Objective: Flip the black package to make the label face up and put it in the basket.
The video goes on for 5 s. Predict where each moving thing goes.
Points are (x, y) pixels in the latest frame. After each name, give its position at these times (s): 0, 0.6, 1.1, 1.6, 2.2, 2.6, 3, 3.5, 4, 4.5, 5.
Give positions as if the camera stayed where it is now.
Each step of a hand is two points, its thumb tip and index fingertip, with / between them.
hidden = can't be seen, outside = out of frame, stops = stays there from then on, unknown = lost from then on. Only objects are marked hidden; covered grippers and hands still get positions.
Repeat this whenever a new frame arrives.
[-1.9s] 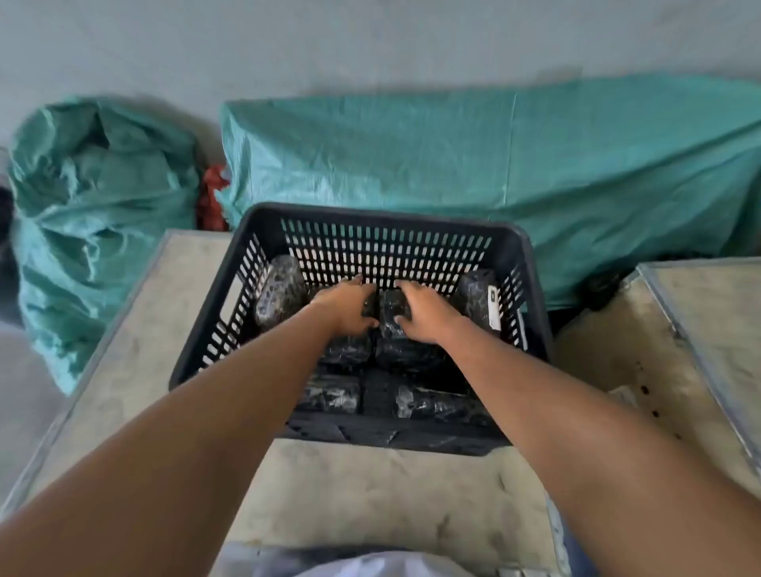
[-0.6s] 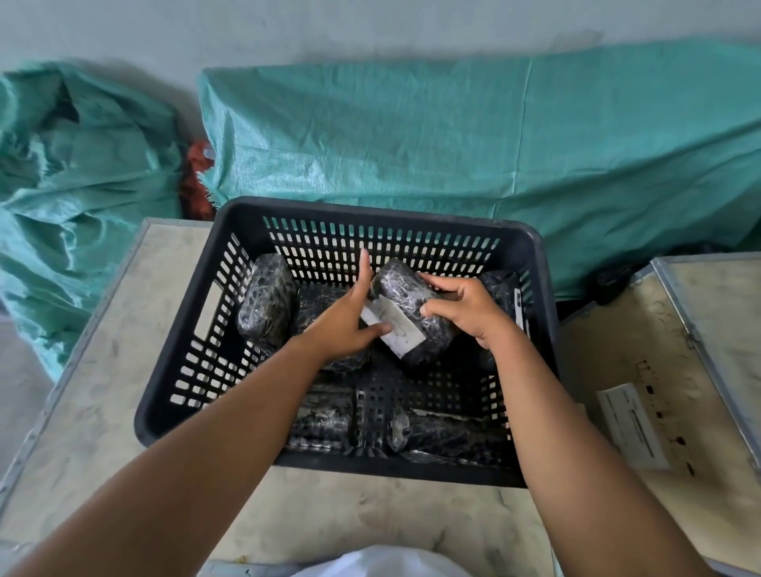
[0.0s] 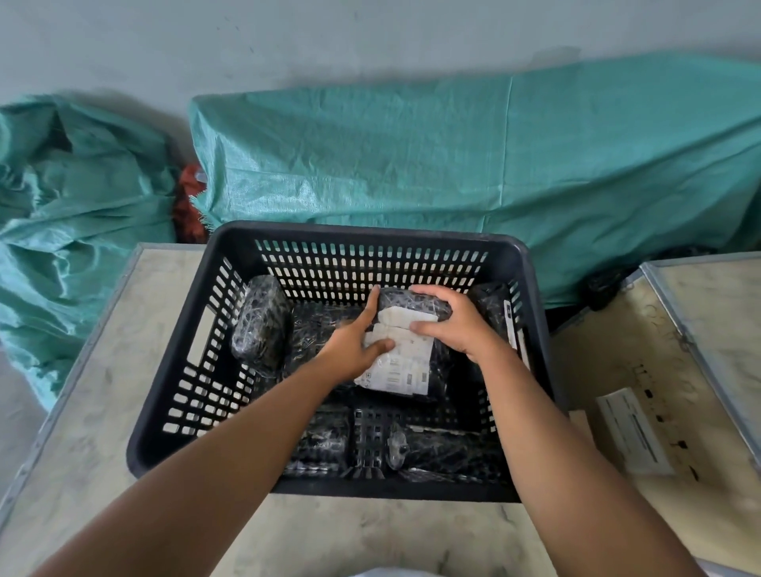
black wrapped package with white label: (404, 345) (403, 342) (407, 352) (410, 381) stops
smooth black package with white label: (493, 316) (493, 316) (493, 316) (484, 329) (463, 342) (481, 332) (457, 337) (421, 325) (408, 333) stops
left hand: (395, 339)/(375, 284) (388, 362)/(379, 318) (389, 390)/(379, 336) (382, 381)/(377, 331) (387, 384)/(382, 331) (441, 404)/(435, 318) (429, 356)/(422, 282) (377, 307)/(386, 261) (396, 338)/(395, 290) (400, 379)/(387, 311) (401, 381)/(385, 313)
right hand: (408, 329)/(410, 289) (409, 383)/(414, 322) (429, 371)/(418, 337) (442, 348)/(464, 301) (445, 350)/(466, 299) (464, 321)/(499, 277) (485, 274)/(511, 248) (449, 353)/(465, 285) (427, 368)/(443, 297) (429, 362)/(438, 314) (428, 364)/(433, 318)

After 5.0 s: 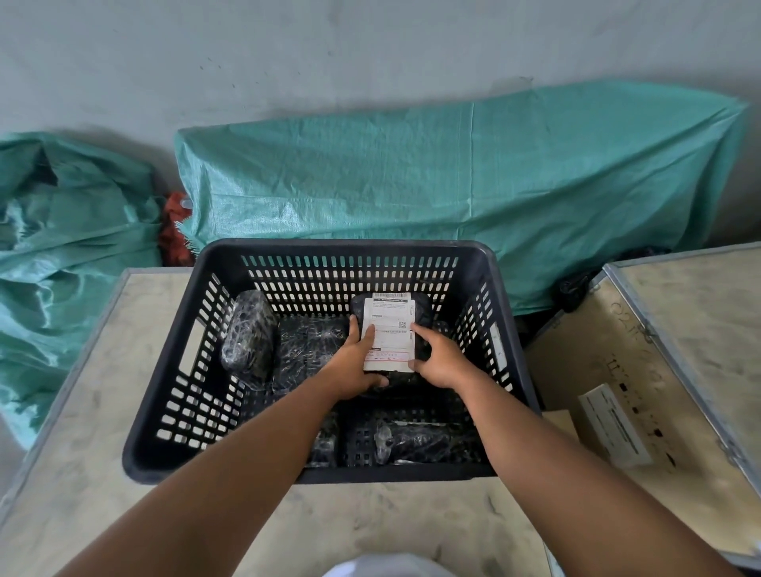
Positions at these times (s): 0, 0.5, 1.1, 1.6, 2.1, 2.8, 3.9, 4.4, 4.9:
black wrapped package with white label: (428, 441) (428, 441) (422, 421) (405, 405) (407, 351) (402, 315) (396, 328) stops
left hand: (386, 384)/(368, 320) (389, 380)/(390, 330) (384, 442)/(397, 385) (381, 405)/(393, 361) (368, 297)/(361, 245) (392, 332)/(382, 282) (386, 339)/(373, 301) (238, 332)/(229, 291) (196, 370)/(190, 336)
right hand: (410, 365)/(413, 323) (434, 376)/(425, 348) (444, 424)/(426, 396) (433, 399)/(427, 362) (431, 371)/(437, 325) (420, 321)/(420, 281) (403, 341)/(418, 302) (376, 332)/(386, 299) (280, 373)/(285, 336)

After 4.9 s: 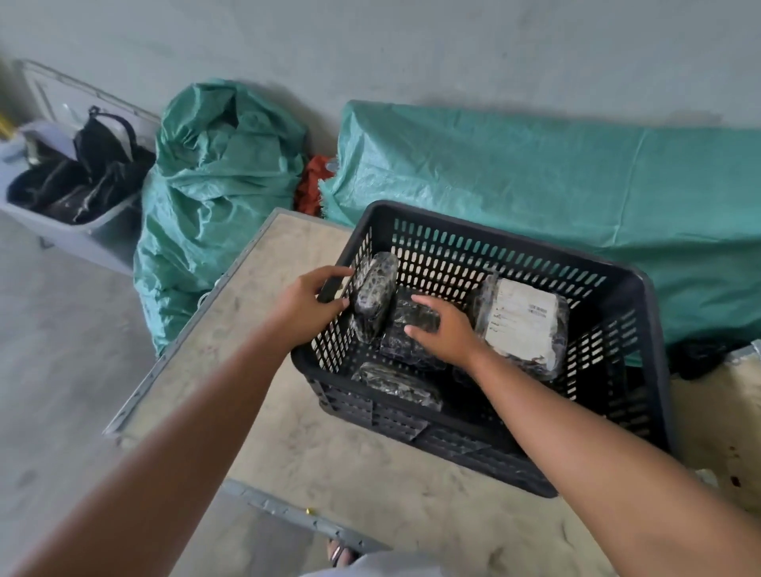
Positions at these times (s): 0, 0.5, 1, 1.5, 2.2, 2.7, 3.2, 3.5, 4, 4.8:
black wrapped package with white label: (410, 330) (417, 327) (414, 312) (428, 310) (475, 289) (433, 297) (429, 314) (426, 323) (424, 319) (420, 340)
left hand: (349, 302)/(355, 272) (343, 304)/(353, 265) (341, 305)/(355, 264) (345, 295)/(358, 263) (429, 266)/(457, 246) (419, 322)/(430, 260) (410, 341)/(416, 289) (394, 339)/(405, 310) (417, 312)/(424, 281) (345, 309)/(352, 243)
right hand: (406, 331)/(413, 301) (417, 371)/(399, 324) (416, 338)/(400, 306) (441, 297)/(425, 281) (539, 245)/(532, 216) (438, 309)/(458, 259) (426, 320)/(436, 316) (442, 350)/(458, 322) (426, 345)/(441, 316) (355, 319)/(368, 284)

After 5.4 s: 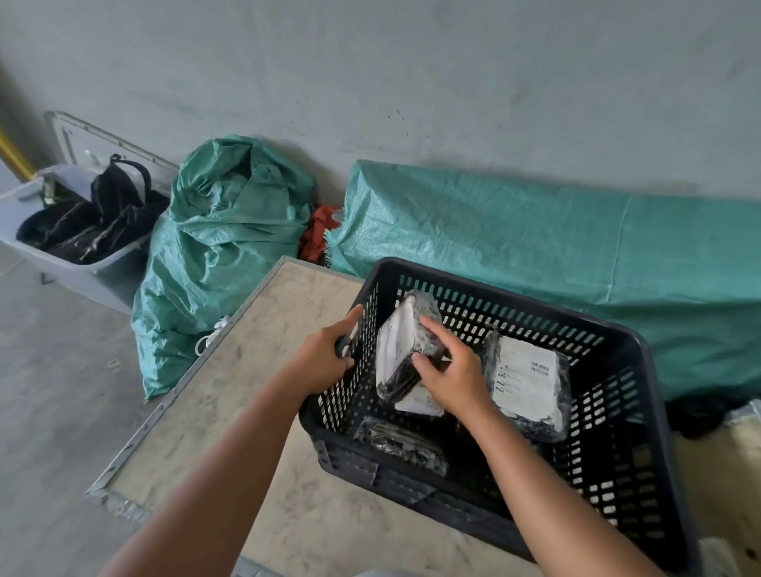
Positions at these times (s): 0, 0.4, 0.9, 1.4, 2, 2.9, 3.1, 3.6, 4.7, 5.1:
black wrapped package with white label: (408, 346) (493, 362) (514, 370) (465, 333) (443, 360) (464, 388) stops
black wrapped package with white label: (402, 445) (402, 445) (402, 445) (402, 445) (402, 445) (402, 445) (410, 451) (413, 428) (462, 335) (448, 335)
left hand: (347, 360)/(362, 304) (408, 345)/(405, 305) (433, 342)/(448, 307) (427, 331)/(434, 300) (406, 404)/(417, 347) (388, 433)/(405, 412) (367, 453)/(399, 437) (376, 432)/(407, 386) (427, 358)/(428, 289) (427, 352)/(424, 300)
right hand: (414, 356)/(420, 316) (529, 360)/(530, 306) (561, 330)/(574, 276) (456, 345)/(484, 303) (436, 382)/(456, 347) (456, 440)/(441, 419) (440, 473)/(418, 450) (431, 436)/(422, 421) (504, 337)/(509, 296) (452, 373)/(474, 323)

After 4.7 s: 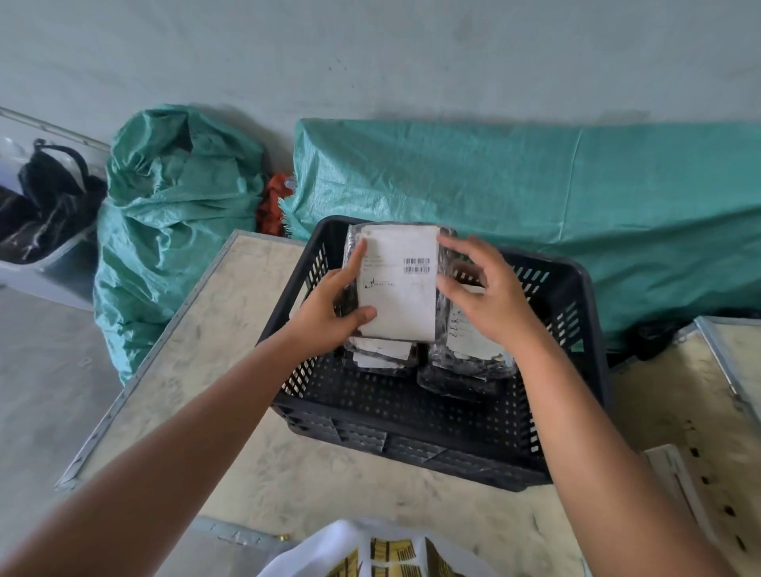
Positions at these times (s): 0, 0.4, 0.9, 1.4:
black wrapped package with white label: (398, 283) (396, 287) (395, 306) (395, 305)
left hand: (370, 311)/(361, 242) (378, 307)/(370, 256) (375, 324)/(374, 287) (379, 324)/(376, 284)
right hand: (437, 280)/(439, 238) (402, 323)/(421, 272) (399, 332)/(408, 300) (398, 329)/(424, 296)

